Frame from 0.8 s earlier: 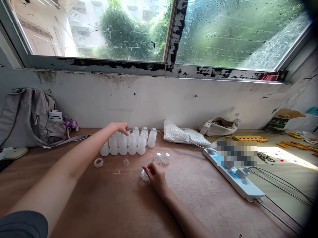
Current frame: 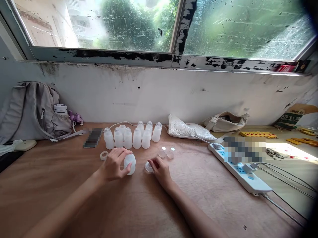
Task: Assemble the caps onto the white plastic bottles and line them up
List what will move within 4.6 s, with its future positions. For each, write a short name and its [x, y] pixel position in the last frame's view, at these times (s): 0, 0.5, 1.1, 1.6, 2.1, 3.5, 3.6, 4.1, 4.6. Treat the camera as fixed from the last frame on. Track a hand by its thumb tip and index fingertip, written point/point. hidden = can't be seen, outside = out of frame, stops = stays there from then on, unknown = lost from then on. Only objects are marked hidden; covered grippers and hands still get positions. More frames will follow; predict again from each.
white plastic baby bottle: [130, 164] [127, 166] [129, 172] [127, 173] [128, 176] [131, 187] [132, 191] [131, 196] [125, 168]
screw collar with fitted clear nipple: [149, 167] [148, 167] [144, 162] [139, 167] [140, 171] [143, 174] [144, 175] [139, 171] [130, 161]
left hand: [129, 163]/[133, 154] [132, 170]/[125, 155] [129, 179]/[130, 164] [128, 179]/[130, 166] [128, 181]/[131, 168] [134, 184]/[141, 181] [136, 183]/[143, 187] [137, 199]/[144, 197] [129, 173]/[127, 167]
right hand: [150, 161]/[151, 164] [149, 163]/[149, 163] [149, 161]/[148, 158] [147, 164]/[144, 162] [145, 165]/[147, 171] [146, 176]/[140, 163] [144, 176]/[137, 170] [133, 175]/[132, 174] [123, 163]/[126, 155]

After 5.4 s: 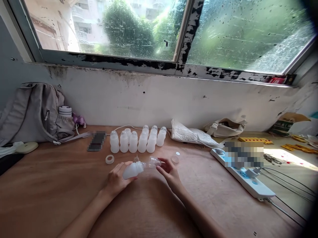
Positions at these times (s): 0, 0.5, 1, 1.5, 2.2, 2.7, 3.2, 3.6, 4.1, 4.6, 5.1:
white plastic baby bottle: [132, 171] [136, 178] [137, 180] [139, 185] [145, 191] [144, 185] [149, 163] [141, 117] [138, 131] stops
screw collar with fitted clear nipple: [141, 166] [146, 175] [147, 178] [150, 183] [155, 188] [154, 182] [160, 156] [149, 110] hidden hidden hidden
clear dome cap: [154, 162] [153, 173] [153, 176] [155, 183] [159, 187] [158, 182] [164, 154] [151, 108] hidden hidden hidden
left hand: [134, 176]/[132, 163] [138, 184]/[138, 170] [140, 186]/[140, 171] [141, 191]/[143, 175] [147, 196]/[148, 180] [145, 189]/[145, 172] [129, 170]/[130, 160] [128, 168]/[130, 166] [122, 166]/[126, 165] [119, 164]/[122, 163] [117, 163]/[120, 158]
right hand: [157, 167]/[158, 159] [154, 177]/[153, 172] [156, 171]/[155, 173] [157, 170]/[160, 181] [161, 174]/[158, 184] [158, 168]/[156, 181] [165, 153]/[161, 148] [148, 108]/[149, 104] [136, 125]/[136, 123] [137, 127]/[138, 125] [137, 126]/[135, 121]

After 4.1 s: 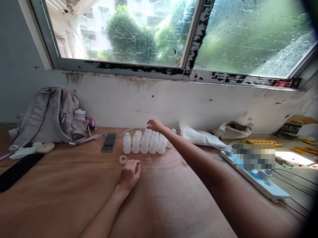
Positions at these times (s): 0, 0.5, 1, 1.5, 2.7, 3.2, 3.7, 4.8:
white screw collar ring: [123, 159] [123, 159] [124, 159] [125, 160] [150, 161] [152, 159] [151, 160] [150, 162]
left hand: [138, 166]/[141, 165] [135, 164]/[137, 163] [132, 163]/[135, 158] [127, 162]/[125, 153] [152, 164]/[153, 156] [152, 163]/[154, 155] [151, 163]/[152, 157] [151, 166]/[153, 158]
right hand: [147, 127]/[147, 125] [148, 129]/[148, 127] [148, 128]/[147, 124] [153, 160]/[150, 157] [157, 163]/[153, 156] [155, 160]/[153, 156] [155, 162]/[153, 158] [154, 163]/[152, 160]

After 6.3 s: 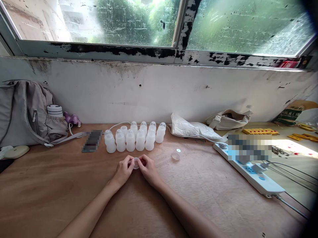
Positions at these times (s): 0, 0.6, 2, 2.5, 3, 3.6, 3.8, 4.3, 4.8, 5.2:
white screw collar ring: [136, 163] [135, 161] [135, 163] [136, 160] [133, 162] [134, 160] [133, 161] [142, 158] [146, 160] [146, 159]
clear silicone nipple: [136, 165] [136, 163] [136, 165] [136, 161] [135, 163] [137, 161] [138, 161] [146, 158] [150, 158] [149, 157]
left hand: [135, 161]/[135, 163] [135, 161]/[136, 160] [135, 163]/[135, 161] [135, 163]/[136, 159] [133, 162]/[132, 159] [138, 164]/[134, 156] [138, 165]/[134, 157] [134, 159]/[134, 156] [126, 125]/[125, 123] [128, 130]/[123, 129]
right hand: [137, 160]/[137, 164] [138, 160]/[137, 161] [138, 162]/[137, 161] [138, 162]/[138, 161] [140, 158]/[137, 157] [139, 157]/[140, 160] [140, 157]/[142, 160] [149, 151]/[148, 159] [151, 151]/[154, 159] [150, 150]/[153, 158]

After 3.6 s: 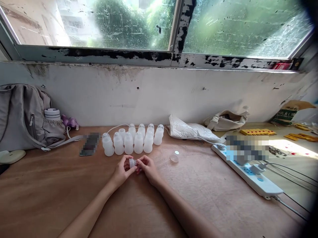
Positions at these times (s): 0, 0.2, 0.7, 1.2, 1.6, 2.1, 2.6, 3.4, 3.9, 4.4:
white plastic baby bottle: [122, 134] [122, 134] [122, 134] [122, 134] [122, 134] [127, 137] [134, 169] [131, 167] [130, 168] [129, 169]
white screw collar ring: [132, 163] [132, 164] [141, 161] [145, 163] [144, 163] [141, 163] [141, 161] [143, 160] [141, 163] [139, 162]
clear silicone nipple: [136, 164] [136, 164] [145, 161] [148, 162] [147, 160] [145, 161] [145, 160] [147, 158] [145, 161] [142, 159]
left hand: [136, 167]/[133, 159] [137, 168]/[133, 161] [132, 163]/[132, 159] [124, 128]/[123, 126] [126, 133]/[121, 132] [126, 130]/[126, 122] [140, 175]/[133, 158] [135, 173]/[132, 162] [134, 174]/[132, 162] [133, 170]/[131, 165]
right hand: [137, 160]/[139, 164] [138, 160]/[140, 163] [147, 154]/[147, 162] [150, 154]/[152, 162] [149, 153]/[151, 161] [146, 154]/[147, 162] [146, 154]/[148, 161] [149, 153]/[149, 159] [147, 154]/[150, 162] [142, 158]/[138, 154]

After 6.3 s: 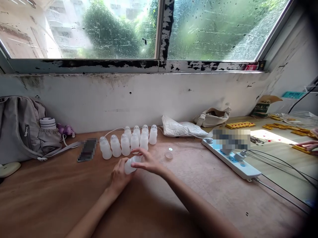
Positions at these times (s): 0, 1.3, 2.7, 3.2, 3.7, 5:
white plastic baby bottle: [131, 165] [131, 167] [131, 171] [141, 167] [140, 162] [133, 150]
white screw collar ring: [138, 159] [138, 162] [139, 166] [152, 164] [152, 160] [130, 138]
clear silicone nipple: hidden [142, 160] [143, 164] [157, 162] [157, 159] hidden
clear dome cap: [169, 154] [143, 159] [144, 164] [157, 162] [158, 158] [130, 134]
left hand: [134, 169]/[130, 161] [135, 172]/[130, 161] [135, 174]/[131, 162] [144, 172]/[143, 158] [146, 170]/[143, 153] [135, 135]/[134, 133]
right hand: [133, 164]/[131, 154] [144, 157]/[144, 157] [142, 161]/[145, 161] [151, 139]/[145, 154] [158, 135]/[154, 143] [154, 148]/[155, 150]

